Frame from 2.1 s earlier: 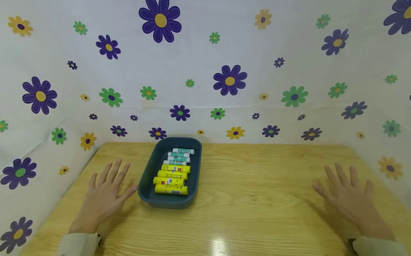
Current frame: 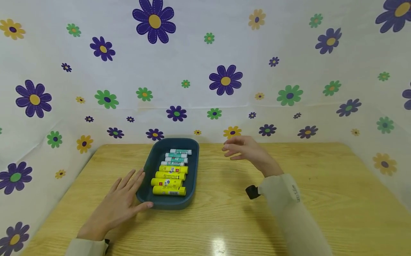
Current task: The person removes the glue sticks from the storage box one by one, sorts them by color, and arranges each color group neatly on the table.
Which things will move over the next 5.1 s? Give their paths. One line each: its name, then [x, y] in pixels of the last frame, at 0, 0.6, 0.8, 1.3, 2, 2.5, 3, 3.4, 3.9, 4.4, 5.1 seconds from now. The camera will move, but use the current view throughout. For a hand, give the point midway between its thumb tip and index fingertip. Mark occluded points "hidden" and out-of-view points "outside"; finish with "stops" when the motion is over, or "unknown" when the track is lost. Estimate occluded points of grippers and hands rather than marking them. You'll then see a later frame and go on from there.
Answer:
yellow glue stick: [170, 191] [170, 191] [170, 191] [170, 191] [170, 191] [170, 191] [170, 191] [168, 193] [164, 199] [162, 187] [188, 162]
right hand: [226, 145] [207, 147] [201, 148] [191, 150] [178, 159] [169, 166] [166, 174] [165, 182] [164, 193] [165, 179] [189, 153]

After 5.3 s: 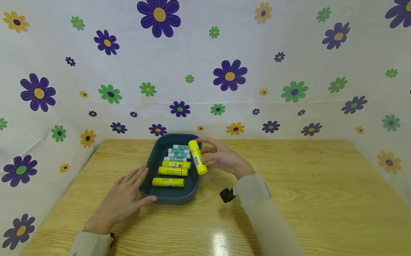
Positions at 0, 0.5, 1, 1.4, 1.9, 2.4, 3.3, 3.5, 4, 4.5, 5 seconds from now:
yellow glue stick: [198, 157] [210, 157] [222, 159] [229, 159] [235, 164] [237, 165] [237, 165] [237, 165] [238, 165] stops
right hand: [199, 148] [211, 149] [223, 151] [230, 151] [235, 156] [237, 157] [236, 157] [236, 157] [239, 152] stops

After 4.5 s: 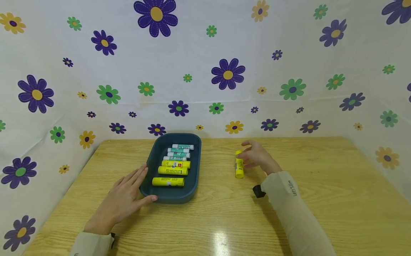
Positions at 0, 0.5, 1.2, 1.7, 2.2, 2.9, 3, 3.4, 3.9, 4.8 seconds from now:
right hand: [239, 149] [240, 151] [235, 139] [214, 136] [197, 138] [181, 146] [179, 147] [175, 153] [173, 158] [174, 172]

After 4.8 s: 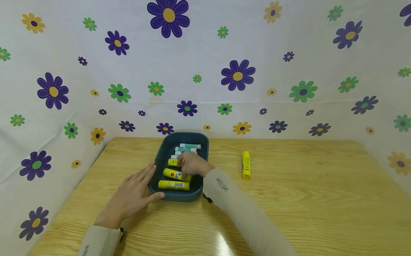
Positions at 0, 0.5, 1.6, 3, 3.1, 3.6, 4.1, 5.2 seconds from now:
yellow glue stick: [177, 175] [176, 175] [189, 155] [232, 152] [235, 152] [252, 155] [259, 162] [256, 165]
right hand: [181, 171] [179, 169] [192, 147] [233, 144] [236, 144] [253, 148] [259, 155] [254, 159]

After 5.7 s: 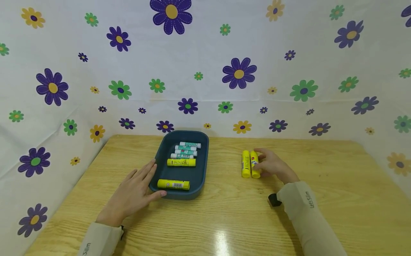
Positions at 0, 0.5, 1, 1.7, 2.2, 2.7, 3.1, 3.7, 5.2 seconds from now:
yellow glue stick: [173, 184] [173, 184] [173, 184] [173, 184] [173, 184] [173, 184] [173, 184] [173, 184] [181, 189]
dark teal storage box: [180, 165] [180, 165] [180, 165] [180, 165] [181, 165] [187, 169] stops
right hand: [253, 158] [256, 155] [254, 135] [212, 124] [197, 128] [191, 132] [183, 141] [178, 170] [178, 182]

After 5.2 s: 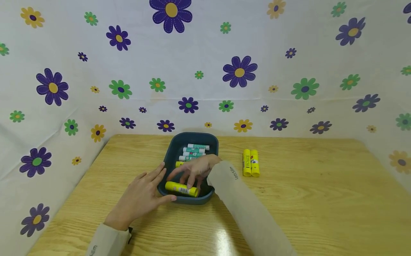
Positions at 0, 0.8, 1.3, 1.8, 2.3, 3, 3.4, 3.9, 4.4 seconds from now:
yellow glue stick: [182, 189] [197, 146] [224, 144] [247, 144] [262, 149] [267, 159] [266, 163] stops
right hand: [179, 181] [198, 138] [226, 135] [248, 137] [262, 141] [265, 152] [264, 156] [263, 158] [264, 141]

